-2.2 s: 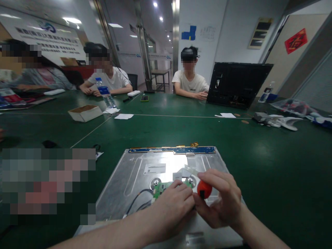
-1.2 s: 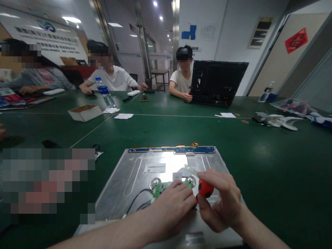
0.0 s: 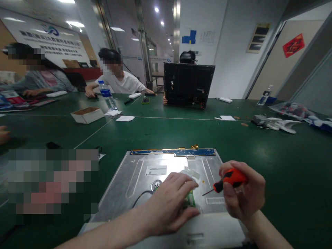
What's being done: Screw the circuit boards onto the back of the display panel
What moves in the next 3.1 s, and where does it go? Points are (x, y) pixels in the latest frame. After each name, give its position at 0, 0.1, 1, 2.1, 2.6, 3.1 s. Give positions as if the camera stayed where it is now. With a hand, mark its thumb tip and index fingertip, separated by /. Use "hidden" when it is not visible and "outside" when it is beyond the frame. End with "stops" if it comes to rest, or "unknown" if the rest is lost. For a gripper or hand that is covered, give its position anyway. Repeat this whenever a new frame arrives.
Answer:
orange and black screwdriver: (226, 183) (231, 177) (224, 206) (259, 178) (279, 174) (287, 157)
silver display panel: (170, 194) (170, 194) (168, 195) (241, 188) (256, 183) (277, 178)
left hand: (195, 208)/(198, 189) (184, 190)/(187, 175) unknown
right hand: (225, 185)/(233, 166) (231, 180)/(241, 161) (218, 202)/(212, 192) (248, 173)/(248, 174) (272, 172)/(272, 173) (275, 153)/(281, 161)

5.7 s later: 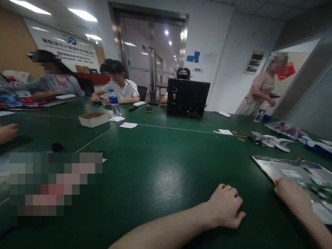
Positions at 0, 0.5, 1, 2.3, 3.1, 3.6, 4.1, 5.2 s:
orange and black screwdriver: (277, 183) (271, 187) (265, 191) hidden (217, 225) (202, 202) (202, 185) (164, 174)
silver display panel: (309, 187) (293, 170) (280, 181) (182, 203) (166, 200) stops
left hand: (247, 219)/(238, 205) (188, 216)/(191, 203) (181, 203)/(185, 190) (158, 181)/(163, 175) (143, 178)/(147, 175) (151, 194)/(155, 192) (150, 188)/(150, 191) (148, 193)/(147, 195)

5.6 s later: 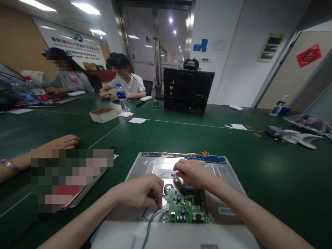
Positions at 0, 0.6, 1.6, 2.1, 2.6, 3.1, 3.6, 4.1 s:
orange and black screwdriver: (180, 172) (210, 188) (212, 203) (215, 193) (216, 187) (212, 195) stops
green circuit board: (187, 205) (187, 205) (185, 194) (185, 187) (185, 204) stops
left hand: (158, 212)/(160, 213) (165, 175)/(166, 177) (168, 193)/(172, 194) (171, 189)/(168, 195) (168, 201)/(173, 190) (168, 204)/(173, 191) stops
right hand: (178, 174)/(175, 173) (208, 189)/(203, 187) (207, 201)/(202, 198) (207, 190)/(204, 192) (207, 190)/(205, 186) (207, 216)/(198, 193) (206, 212)/(196, 191) (205, 211)/(197, 193)

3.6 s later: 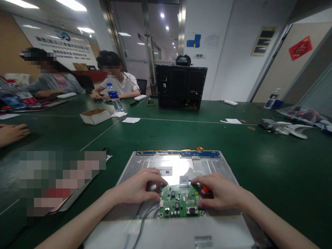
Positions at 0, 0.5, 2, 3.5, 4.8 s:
orange and black screwdriver: (205, 189) (205, 190) (232, 166) (224, 172) (219, 170)
small dark screw: hidden hidden (160, 171) (161, 170) (163, 179)
left hand: (162, 202)/(167, 188) (162, 202)/(167, 188) (158, 171)/(159, 169) (159, 170)/(160, 173) (162, 178)/(161, 183)
right hand: (200, 206)/(191, 186) (200, 205)/(192, 188) (234, 145)/(220, 154) (225, 152)/(220, 163) (219, 148)/(214, 160)

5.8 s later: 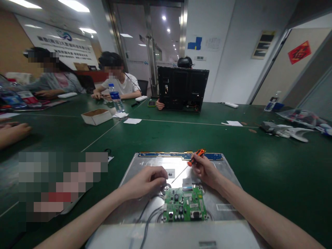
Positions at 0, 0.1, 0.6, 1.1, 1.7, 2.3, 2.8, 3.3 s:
orange and black screwdriver: (193, 160) (193, 161) (192, 161) (192, 160) (178, 156) (175, 160) (174, 164) (173, 165)
small dark screw: (167, 181) (167, 182) (168, 189) stops
left hand: (166, 180)/(166, 184) (166, 180)/(166, 185) (167, 191)/(168, 195) (168, 190)/(167, 193) (166, 190)/(168, 193) (166, 192)/(170, 194) (166, 189)/(167, 194) (167, 190)/(169, 191)
right hand: (194, 153)/(193, 159) (194, 154)/(193, 159) (192, 154)/(192, 159) (191, 155)/(192, 160) (166, 165)/(174, 162) (166, 171)/(167, 153) (166, 174)/(165, 157) (165, 173)/(164, 158)

